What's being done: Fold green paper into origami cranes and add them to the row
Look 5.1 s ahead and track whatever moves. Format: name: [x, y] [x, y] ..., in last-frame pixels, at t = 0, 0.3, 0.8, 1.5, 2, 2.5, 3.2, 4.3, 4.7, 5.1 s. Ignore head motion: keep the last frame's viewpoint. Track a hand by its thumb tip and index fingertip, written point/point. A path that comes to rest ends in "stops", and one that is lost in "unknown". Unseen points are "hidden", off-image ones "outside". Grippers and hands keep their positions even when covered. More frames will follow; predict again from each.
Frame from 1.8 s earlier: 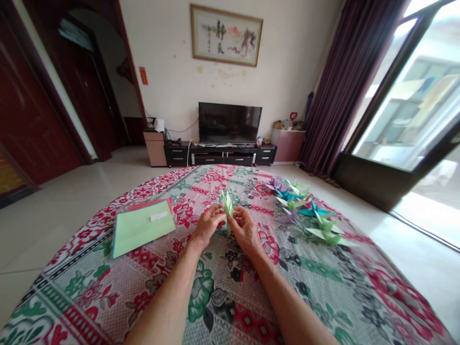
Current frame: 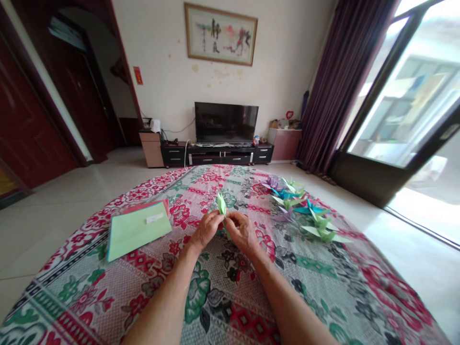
light green origami crane: [222, 207] [223, 207] [227, 212] [222, 207] [226, 210] [231, 214] stops
left hand: [225, 215]/[230, 219] [224, 215]/[227, 223] [226, 214]/[231, 214] [226, 215]/[231, 214] [228, 217]/[233, 216] [229, 215]/[232, 210] [229, 216]/[227, 209] [229, 214]/[226, 213] [229, 213]/[230, 206] [229, 214]/[229, 210]
right hand: [227, 219]/[224, 221] [228, 218]/[225, 219] [231, 214]/[228, 214] [230, 216]/[224, 213] [230, 214]/[228, 213] [232, 212]/[232, 212] stops

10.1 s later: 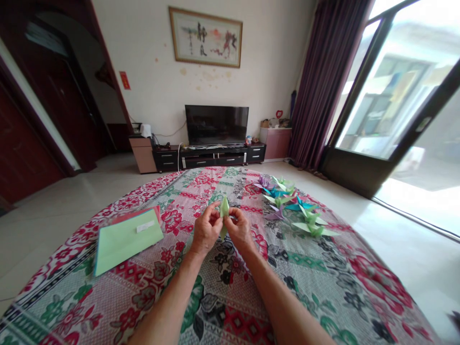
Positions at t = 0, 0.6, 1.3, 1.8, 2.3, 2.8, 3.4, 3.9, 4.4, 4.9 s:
light green origami crane: [224, 215] [221, 213] [220, 215] [218, 219] [217, 222] [222, 224] [219, 222] [215, 224] [217, 226] [221, 231]
left hand: [221, 218]/[220, 204] [220, 217]/[220, 209] [217, 214]/[218, 210] [218, 216]/[219, 209] [219, 217]/[220, 209] [225, 221]/[225, 211] [221, 217]/[219, 213] [216, 216]/[217, 216] [218, 216]/[221, 217] [223, 219]/[227, 217]
right hand: [224, 216]/[225, 214] [224, 217]/[221, 214] [223, 217]/[225, 211] [220, 221]/[218, 213] [221, 218]/[218, 217] [224, 216]/[222, 216] [220, 221]/[218, 217] [215, 222]/[215, 227] [221, 217]/[221, 215] [222, 215]/[220, 214]

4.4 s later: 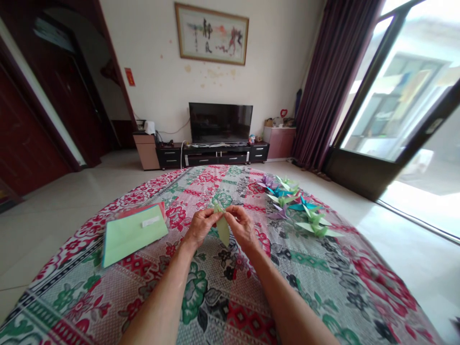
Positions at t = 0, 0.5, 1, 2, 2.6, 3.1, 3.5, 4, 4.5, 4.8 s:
light green origami crane: [221, 223] [226, 228] [226, 234] [226, 232] [227, 233] [227, 234] [229, 236] [215, 223] [215, 219] [215, 219]
left hand: [223, 213]/[225, 215] [227, 216]/[231, 215] [229, 220]/[230, 225] [233, 220]/[227, 226] [232, 220]/[228, 226] [233, 221]/[227, 228] [235, 224]/[228, 230] [216, 210]/[213, 212] [212, 207]/[212, 206] [209, 205]/[209, 205]
right hand: [225, 215]/[225, 213] [227, 213]/[225, 211] [227, 211]/[228, 206] [231, 213]/[229, 215] [231, 209]/[229, 215] [231, 208]/[228, 212] [229, 208]/[227, 215] [217, 218]/[217, 226] [218, 219]/[223, 223] [219, 223]/[223, 227]

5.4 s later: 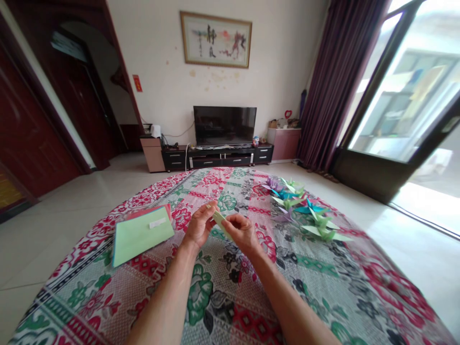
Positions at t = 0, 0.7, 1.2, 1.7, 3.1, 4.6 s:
light green origami crane: [221, 221] [225, 221] [224, 225] [228, 229] [250, 223] [243, 236]
left hand: [215, 209]/[216, 204] [225, 216]/[226, 213] [226, 218]/[226, 220] [227, 220]/[226, 224] [241, 233]/[240, 233] [244, 230]/[242, 232]
right hand: [223, 222]/[223, 224] [225, 218]/[225, 221] [222, 227]/[225, 226] [226, 238]/[226, 235] [257, 219]/[261, 213] [254, 219]/[248, 216]

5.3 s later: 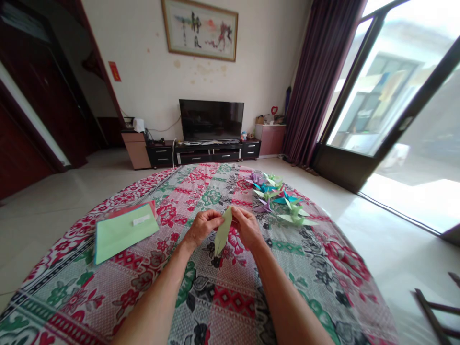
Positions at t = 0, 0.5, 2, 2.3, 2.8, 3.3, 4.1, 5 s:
light green origami crane: [224, 230] [223, 229] [219, 221] [219, 220] [218, 220] [221, 218] [222, 220] [219, 218]
left hand: [225, 219]/[223, 221] [225, 217]/[223, 220] [218, 210]/[216, 213] [217, 209]/[216, 212] [217, 209]/[216, 211] [215, 208]/[220, 212] [221, 216]/[225, 213] [220, 217]/[223, 217]
right hand: [234, 208]/[228, 211] [234, 207]/[228, 207] [221, 216]/[224, 211] [221, 217]/[222, 210] [219, 218]/[223, 212] [218, 221]/[221, 216] [220, 221]/[223, 221] [221, 218]/[222, 217]

